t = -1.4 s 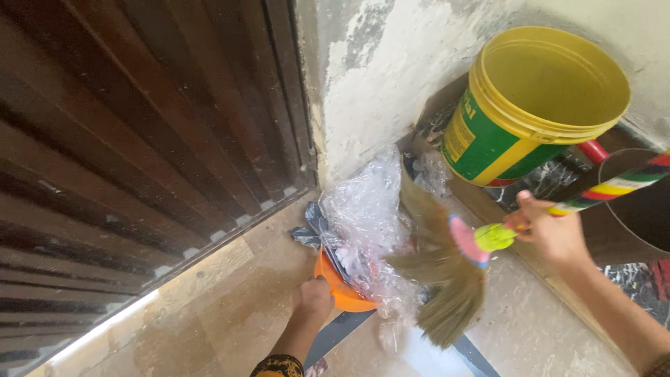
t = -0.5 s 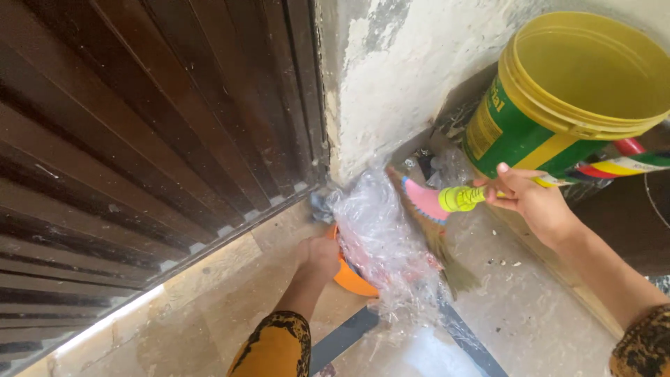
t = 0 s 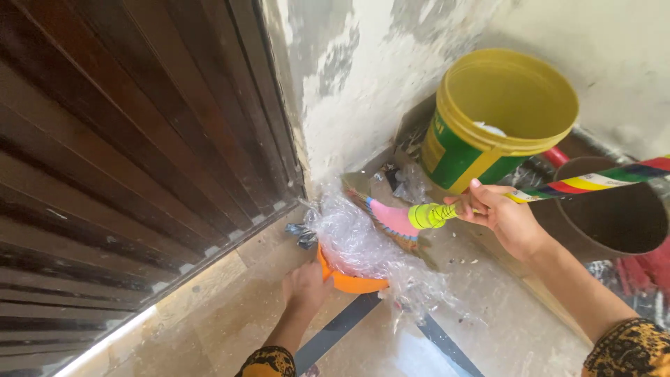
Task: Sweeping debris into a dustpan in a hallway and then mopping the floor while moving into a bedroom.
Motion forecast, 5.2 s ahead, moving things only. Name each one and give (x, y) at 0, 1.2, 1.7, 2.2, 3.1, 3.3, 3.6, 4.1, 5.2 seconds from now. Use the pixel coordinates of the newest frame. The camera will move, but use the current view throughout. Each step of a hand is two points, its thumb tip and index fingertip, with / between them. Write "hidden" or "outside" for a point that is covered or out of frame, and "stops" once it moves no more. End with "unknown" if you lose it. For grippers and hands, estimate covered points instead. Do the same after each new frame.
grass broom with striped handle: (429, 216) outside outside outside outside outside (594, 34) outside (488, 233)
orange dustpan: (348, 276) (506, 74) (525, 66) (517, 100) (503, 94) (526, 81) (527, 38) (497, 58) (318, 286)
large crumpled clear plastic sheet: (366, 249) (535, 55) (541, 58) (514, 105) (542, 89) (527, 71) (506, 59) (519, 80) (519, 80)
dark grey plastic bag: (303, 232) (381, 24) (430, 27) (430, 59) (420, 53) (425, 44) hidden hidden (437, 77)
left hand: (333, 280)/(319, 274) (464, 61)/(431, 55) (496, 45)/(479, 44) (506, 70)/(498, 74) (481, 62)/(475, 65) (497, 34)/(491, 41) outside outside (303, 269)/(308, 271)

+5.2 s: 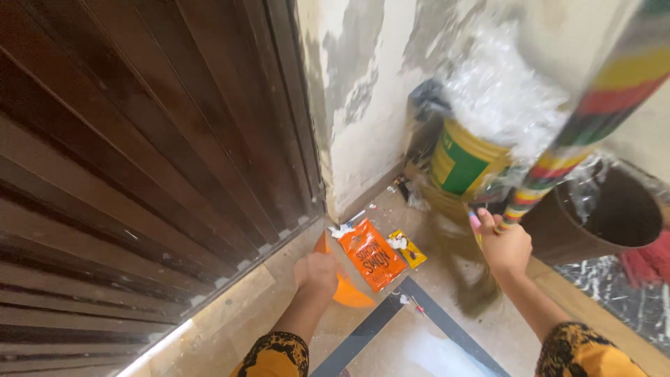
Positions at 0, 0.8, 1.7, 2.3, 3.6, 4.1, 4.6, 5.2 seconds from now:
grass broom with striped handle: (488, 230) (480, 212) (479, 231) (455, 249) (374, 309) (342, 357) (427, 357) outside
orange dustpan: (343, 285) (344, 275) (334, 329) (320, 349) (303, 371) outside (331, 347) (402, 292)
orange nachos packet: (372, 254) (372, 254) (372, 254) (372, 254) (338, 374) outside (376, 324) (453, 294)
small yellow wrapper: (407, 249) (407, 249) (407, 249) (407, 249) (365, 308) (369, 296) (372, 286) (441, 243)
small clear plastic bag: (417, 194) (417, 194) (357, 231) (353, 270) (308, 336) (287, 354) (317, 297) (401, 233)
small black wrapper: (403, 191) (403, 191) (330, 284) outside stops
left hand: (329, 271)/(334, 273) (330, 271)/(326, 264) (320, 330)/(314, 319) (306, 371)/(295, 361) outside outside outside/(307, 357) (380, 342)/(362, 314)
right hand: (481, 212)/(484, 229) (482, 172)/(487, 192) (489, 194)/(488, 210) (451, 224)/(452, 232) (368, 274)/(379, 294) (344, 299)/(355, 320) (444, 283)/(457, 308) outside

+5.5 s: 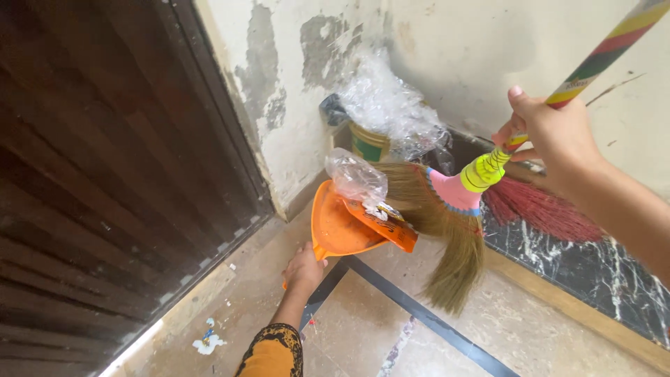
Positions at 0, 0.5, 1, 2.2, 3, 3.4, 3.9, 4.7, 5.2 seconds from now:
grass broom with striped handle: (483, 172) (577, 98) (615, 49) (549, 107) (539, 78) (358, 206) (134, 364) (224, 305) (339, 201)
orange dustpan: (341, 222) (389, 186) (429, 158) (437, 143) (386, 193) (263, 290) outside (180, 369) (266, 309)
orange nachos packet: (383, 225) (429, 193) (464, 173) (472, 173) stops
small yellow wrapper: (387, 213) (429, 179) (468, 164) hidden hidden hidden hidden hidden hidden
small clear plastic bag: (356, 176) (399, 140) (436, 123) (449, 157) stops
white paper scraps: (207, 342) (207, 342) (207, 342) (207, 342) (207, 342) (207, 342) (207, 342) (207, 342) (354, 232)
left hand: (323, 262)/(310, 248) (373, 221)/(358, 207) (410, 180)/(399, 170) (432, 134)/(430, 137) (372, 180)/(368, 182) (246, 272)/(236, 267) outside (156, 359)/(152, 347) (246, 295)/(237, 290)
right hand: (514, 90)/(514, 114) outside/(642, 34) outside/(645, 3) (544, 74)/(538, 99) outside/(558, 34) (357, 147)/(365, 167) (133, 308)/(147, 312) (269, 225)/(268, 223) (353, 143)/(349, 142)

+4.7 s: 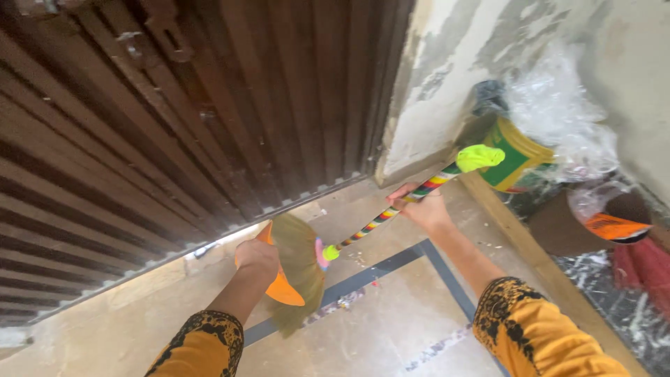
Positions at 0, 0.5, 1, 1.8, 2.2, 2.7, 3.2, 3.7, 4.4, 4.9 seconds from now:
grass broom with striped handle: (333, 251) (461, 213) (414, 265) (542, 187) (461, 214) (530, 150) (534, 185) (535, 196) (564, 177) (574, 182)
orange dustpan: (281, 281) (351, 269) (360, 262) (388, 243) (398, 215) (395, 194) (446, 152) (576, 87) (612, 71) (592, 72)
white paper scraps: (343, 303) (495, 229) (447, 193) stops
left hand: (268, 265)/(265, 254) (352, 251)/(343, 242) (368, 233)/(362, 222) (399, 208)/(394, 201) (414, 172)/(406, 163) (404, 151)/(400, 147) (473, 103)/(469, 105) (624, 27)/(625, 20) (654, 43)/outside outside
right hand: (393, 201)/(392, 199) (521, 162)/(517, 159) (505, 196)/(505, 194) (662, 163)/outside (540, 176)/(549, 177) (598, 129)/(598, 127) (626, 125)/(631, 111) (649, 105)/(656, 105) outside outside

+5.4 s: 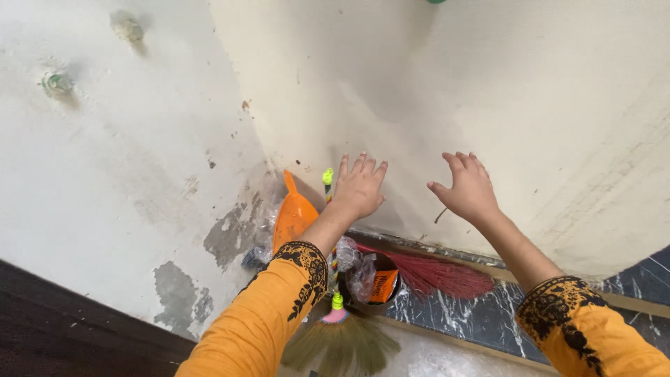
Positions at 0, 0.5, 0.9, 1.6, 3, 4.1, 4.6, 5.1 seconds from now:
left hand: (382, 197)/(383, 160) (539, 208)/(542, 170) outside outside outside outside outside outside
right hand: (430, 185)/(447, 154) (593, 201)/(613, 167) outside outside outside outside outside outside

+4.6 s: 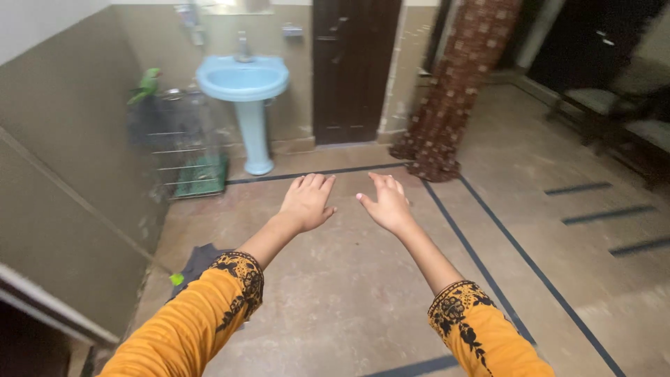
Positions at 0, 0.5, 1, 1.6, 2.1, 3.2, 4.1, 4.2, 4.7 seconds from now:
steel-handled mop with grey cloth: (84, 207) (84, 207) (84, 207) (125, 185) (224, 147) (443, 97) (557, 96) (561, 94) (574, 68)
left hand: (334, 210)/(331, 175) (152, 208)/(145, 178) (61, 193)/(41, 187) (113, 161)/(107, 162) (211, 121)/(202, 125) (463, 54)/(457, 63) (600, 53)/(589, 61) (604, 50)/(593, 59) (604, 36)/(596, 43)
right hand: (359, 198)/(373, 173) (192, 187)/(201, 164) (102, 194)/(111, 174) (104, 195)/(122, 170) (207, 157)/(213, 155) (441, 73)/(444, 82) (577, 65)/(572, 75) (578, 63)/(576, 73) (583, 47)/(580, 56)

